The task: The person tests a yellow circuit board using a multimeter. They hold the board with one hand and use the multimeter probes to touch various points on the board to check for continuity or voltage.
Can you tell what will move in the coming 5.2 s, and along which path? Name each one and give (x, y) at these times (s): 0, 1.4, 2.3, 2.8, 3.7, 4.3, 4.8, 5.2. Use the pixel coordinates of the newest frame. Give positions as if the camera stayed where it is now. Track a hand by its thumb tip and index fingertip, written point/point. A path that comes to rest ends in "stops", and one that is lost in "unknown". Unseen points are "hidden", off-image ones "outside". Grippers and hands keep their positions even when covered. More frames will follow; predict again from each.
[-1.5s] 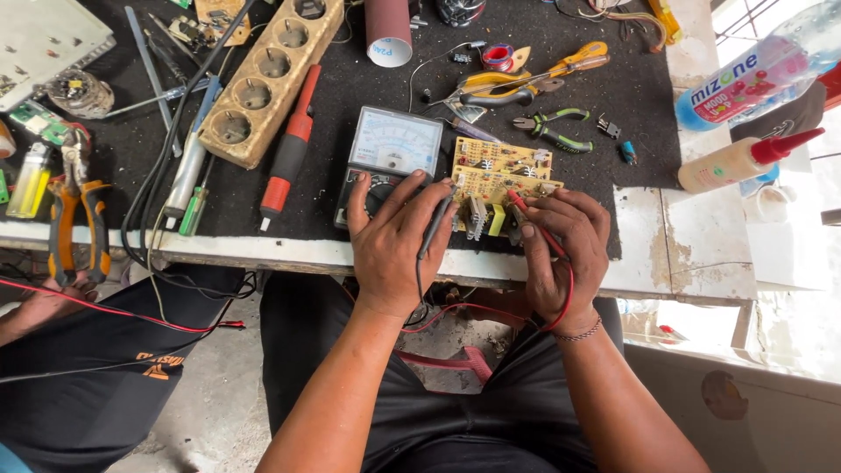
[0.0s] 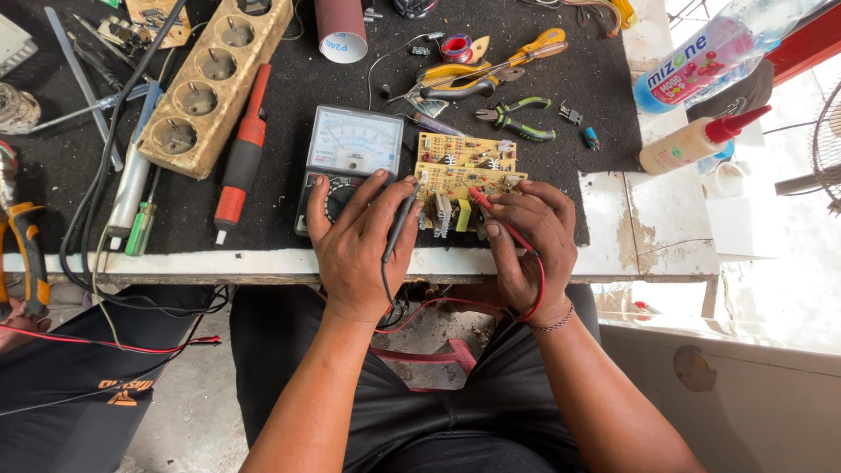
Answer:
right hand: (491, 220)/(493, 209) (508, 221)/(506, 196) (506, 218)/(500, 199) (493, 219)/(489, 204) (496, 221)/(491, 203) (487, 221)/(483, 201) stops

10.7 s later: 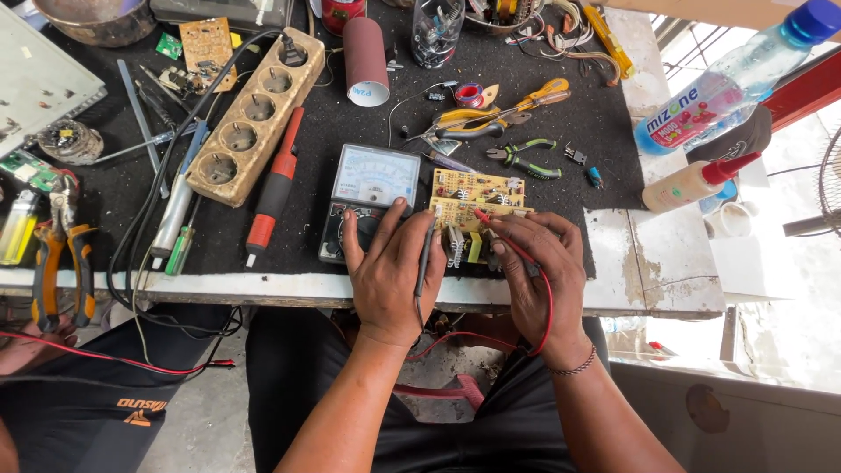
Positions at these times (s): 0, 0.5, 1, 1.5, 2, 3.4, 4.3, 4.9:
red multimeter probe: (505, 238) (504, 238) (505, 237) (504, 238) (497, 246) (508, 245) (474, 247) (476, 239)
right hand: (495, 241)/(489, 220) (495, 241)/(489, 220) (496, 241)/(490, 223) (495, 240)/(489, 221) (488, 251)/(482, 235) (500, 247)/(495, 232) (466, 252)/(462, 234) (470, 244)/(466, 226)

